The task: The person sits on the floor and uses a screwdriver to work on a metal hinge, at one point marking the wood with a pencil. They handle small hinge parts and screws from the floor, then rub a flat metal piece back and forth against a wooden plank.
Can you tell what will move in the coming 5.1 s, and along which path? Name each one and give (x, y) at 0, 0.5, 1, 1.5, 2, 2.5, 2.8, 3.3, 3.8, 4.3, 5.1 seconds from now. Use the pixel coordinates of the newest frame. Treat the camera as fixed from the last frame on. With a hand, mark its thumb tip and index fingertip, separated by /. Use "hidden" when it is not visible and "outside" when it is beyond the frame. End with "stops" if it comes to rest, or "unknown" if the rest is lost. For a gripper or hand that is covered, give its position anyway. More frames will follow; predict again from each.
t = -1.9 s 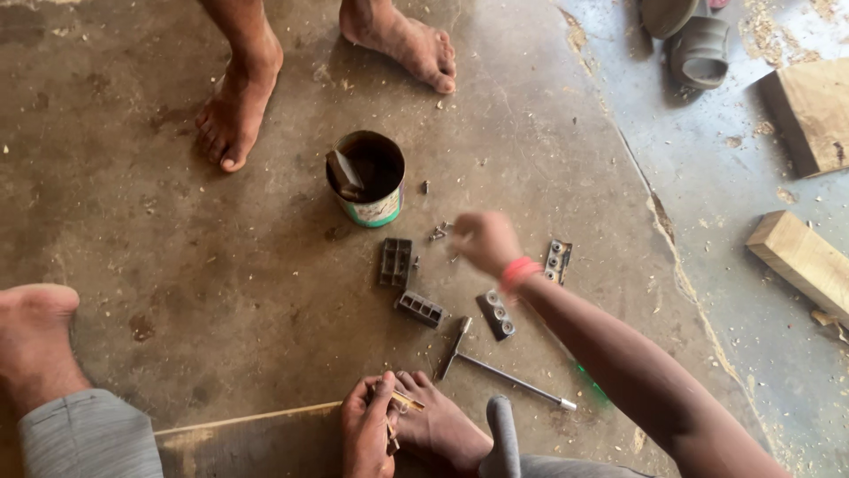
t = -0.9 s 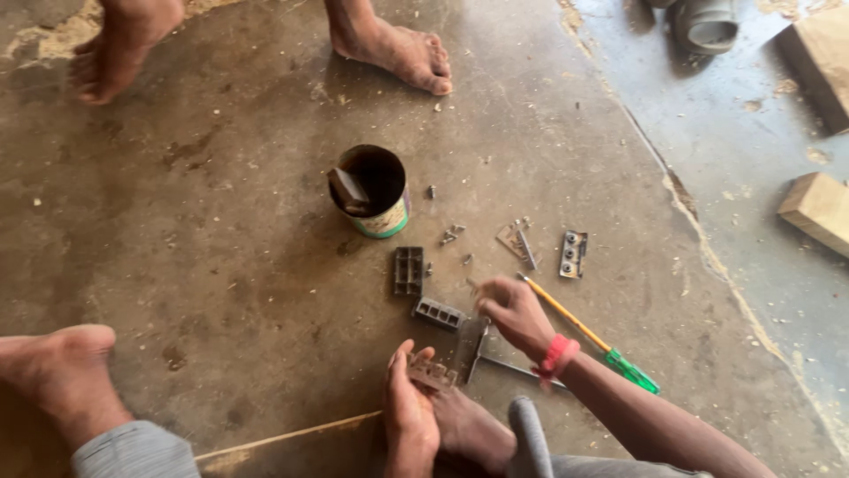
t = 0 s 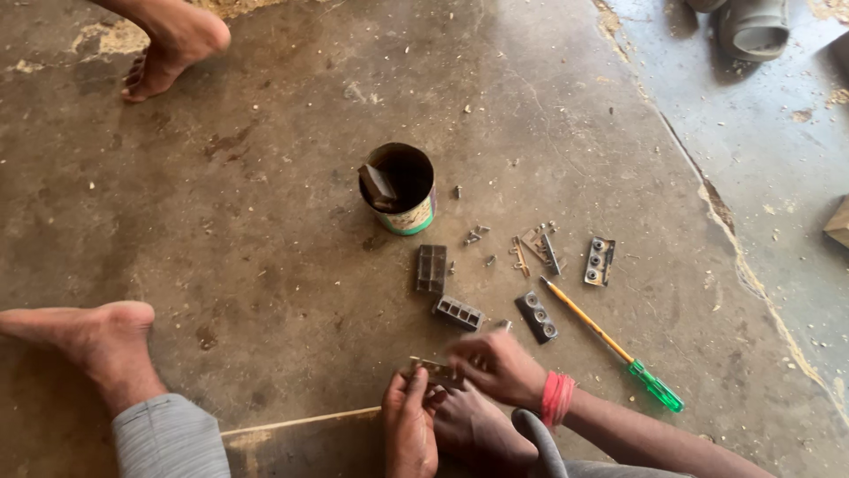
flat steel planer blade: (435, 369) (410, 386) (415, 402) (427, 401) (423, 395) (413, 387) (413, 389) (416, 391) (420, 366) hidden hidden
black ribbed blade holder with metal plate: (458, 312) (453, 338) (437, 391) (453, 392) (445, 384) (432, 382) (432, 383) (431, 387) (427, 364) (428, 408) (402, 379)
left hand: (419, 370)/(425, 367) (397, 381)/(402, 376) (418, 383)/(420, 375) (430, 384)/(435, 379) (426, 373)/(435, 372) (400, 360)/(421, 340) (392, 364)/(415, 329) (395, 369)/(406, 336) (427, 391)/(414, 354) (440, 440)/(401, 366) (411, 390)/(392, 366)
right hand: (455, 364)/(447, 358) (471, 341)/(454, 321) (454, 419)/(421, 350) (463, 437)/(434, 349) (454, 429)/(432, 344) (439, 426)/(415, 341) (439, 427)/(404, 342) (431, 431)/(407, 349) (425, 411)/(427, 332) (457, 428)/(441, 397) (424, 404)/(408, 375)

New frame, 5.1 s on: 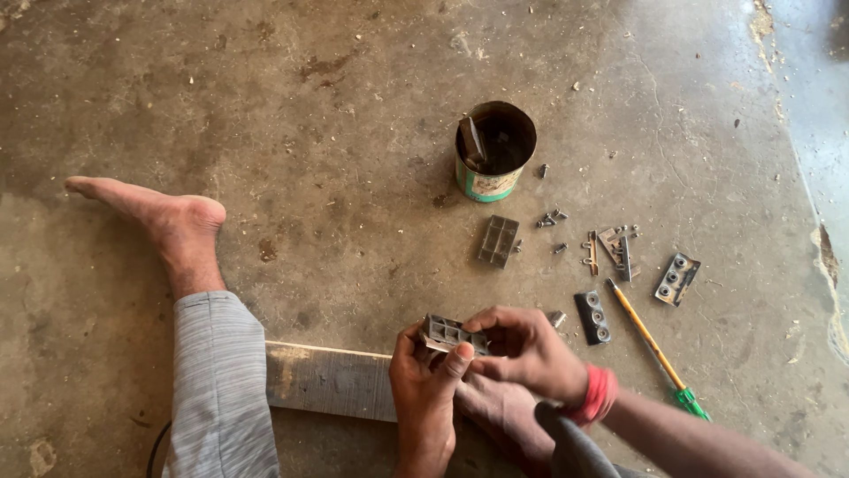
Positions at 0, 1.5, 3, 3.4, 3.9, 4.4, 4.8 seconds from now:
flat steel planer blade: hidden (454, 358) hidden hidden hidden hidden (423, 377)
black ribbed blade holder with metal plate: (455, 337) (461, 355) (460, 340) (480, 351) (486, 352) (481, 348) (434, 364)
left hand: (466, 350)/(444, 323) (455, 360)/(454, 327) (489, 354)/(449, 323) (505, 364)/(450, 328) (516, 372)/(452, 324) (502, 366)/(445, 319) (379, 333)/(440, 327)
right hand: (476, 367)/(462, 335) (466, 345)/(469, 328) (482, 367)/(464, 363) (484, 367)/(461, 368) (488, 374)/(465, 366) (496, 361)/(474, 343) (456, 394)/(468, 377)

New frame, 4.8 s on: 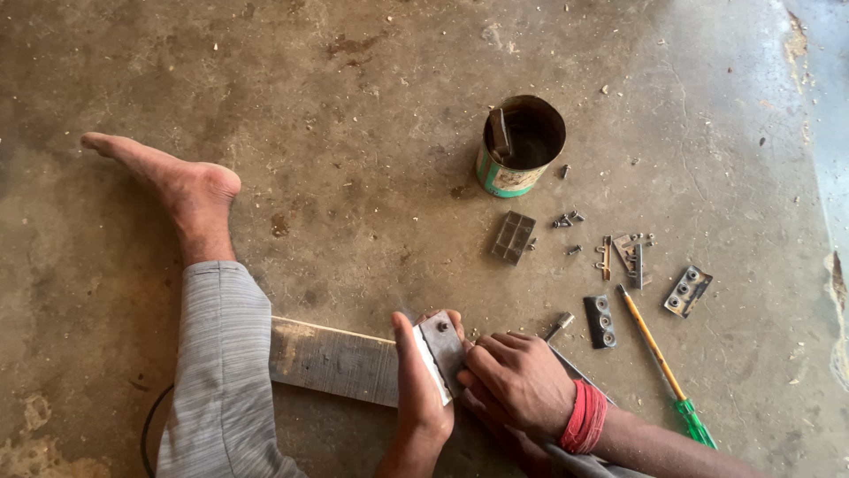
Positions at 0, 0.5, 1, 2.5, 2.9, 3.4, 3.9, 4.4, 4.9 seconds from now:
flat steel planer blade: (430, 364) (424, 361) hidden (450, 330) (471, 329) (524, 309) (541, 305) (548, 315) (560, 309)
black ribbed blade holder with metal plate: (443, 352) (435, 353) (443, 351) (472, 331) (490, 328) (540, 311) (559, 308) (568, 319) (580, 315)
stained wooden plank: (332, 360) (332, 360) (332, 360) (332, 360) (332, 360) (323, 352) (373, 321) (354, 309) (410, 245)
left hand: (390, 317)/(450, 317) (384, 351)/(431, 320) (402, 333)/(443, 316) (448, 318)/(446, 338) (402, 306)/(401, 320) (380, 388)/(388, 314) (437, 306)/(387, 248) (403, 333)/(417, 273) (405, 299)/(458, 283)
right hand: (464, 384)/(477, 368) (452, 369)/(467, 368) (457, 351)/(474, 340) (482, 334)/(464, 340) (502, 331)/(479, 314) (554, 310)/(530, 312) (571, 309)/(549, 306) (581, 319)/(554, 308) (590, 320)/(571, 301)

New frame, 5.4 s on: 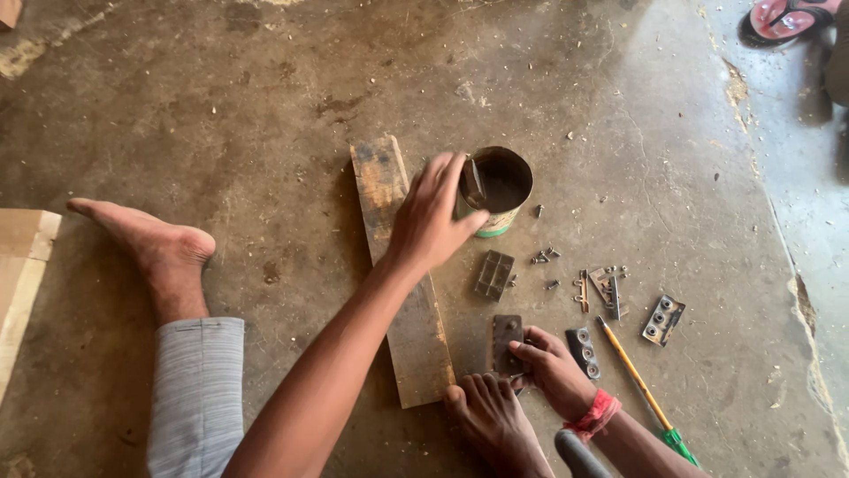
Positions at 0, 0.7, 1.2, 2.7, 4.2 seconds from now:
flat steel planer blade: (495, 344) (487, 347) (449, 323) (421, 306) (433, 321)
black ribbed blade holder with metal plate: (508, 344) (503, 346) (464, 323) (437, 303) (449, 320)
gray rectangular sharpening stone: (474, 181) (462, 179) (398, 309) (414, 318) (430, 336)
left hand: (482, 216)/(457, 154) (472, 200)/(451, 138) (413, 347)/(365, 335) (436, 347)/(385, 327) (465, 368)/(419, 350)
right hand: (516, 343)/(505, 337) (510, 343)/(498, 338) (471, 327)/(466, 311) (443, 306)/(436, 293) (451, 318)/(455, 294)

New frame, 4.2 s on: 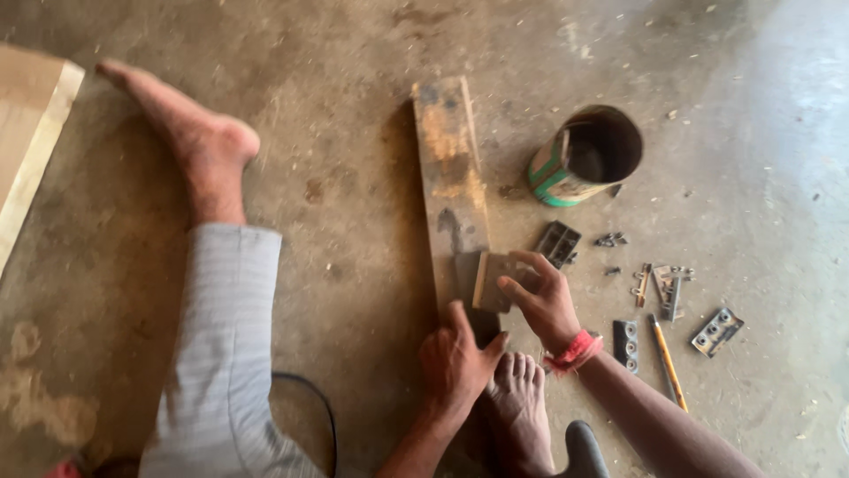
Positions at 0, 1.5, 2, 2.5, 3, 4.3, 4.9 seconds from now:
flat steel planer blade: (480, 280) (475, 278) (475, 279) (475, 277) (475, 287) (481, 307) (475, 278)
black ribbed blade holder with metal plate: (497, 283) (493, 277) (493, 278) (494, 277) (494, 286) (501, 308) (495, 276)
left hand: (505, 336)/(459, 307) (501, 321)/(484, 284) (500, 312)/(485, 288) (498, 315)/(481, 286) (498, 325)/(482, 288) (502, 347)/(486, 310) (495, 313)/(482, 284)
right hand: (501, 282)/(507, 257) (486, 282)/(488, 254) (486, 282)/(485, 256) (484, 279)/(489, 257) (481, 282)/(482, 264) (490, 305)/(491, 285) (484, 273)/(484, 255)

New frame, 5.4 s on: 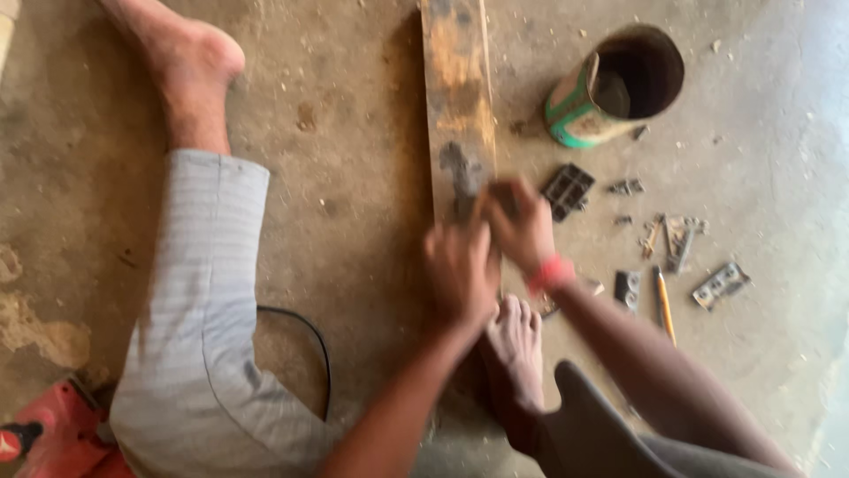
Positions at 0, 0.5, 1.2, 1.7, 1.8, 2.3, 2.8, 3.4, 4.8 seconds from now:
flat steel planer blade: (478, 212) (477, 209) (478, 219) (477, 215) (480, 250) (482, 257) (483, 257) (483, 242) (485, 258)
black ribbed blade holder with metal plate: (500, 207) (500, 205) (501, 216) (500, 212) (503, 248) (504, 256) (505, 258) (504, 241) (507, 258)
left hand: (500, 242)/(488, 221) (500, 248)/(488, 228) (497, 260)/(485, 230) (498, 255)/(482, 232) (501, 286)/(487, 254) (500, 294)/(488, 258) (501, 290)/(490, 255) (504, 282)/(492, 249) (504, 294)/(493, 264)
right hand: (489, 202)/(493, 187) (489, 204)/(491, 186) (485, 214)/(490, 197) (486, 211)/(489, 190) (488, 245)/(491, 224) (489, 250)/(492, 229) (490, 253)/(494, 231) (494, 238)/(497, 218) (495, 253)/(498, 233)

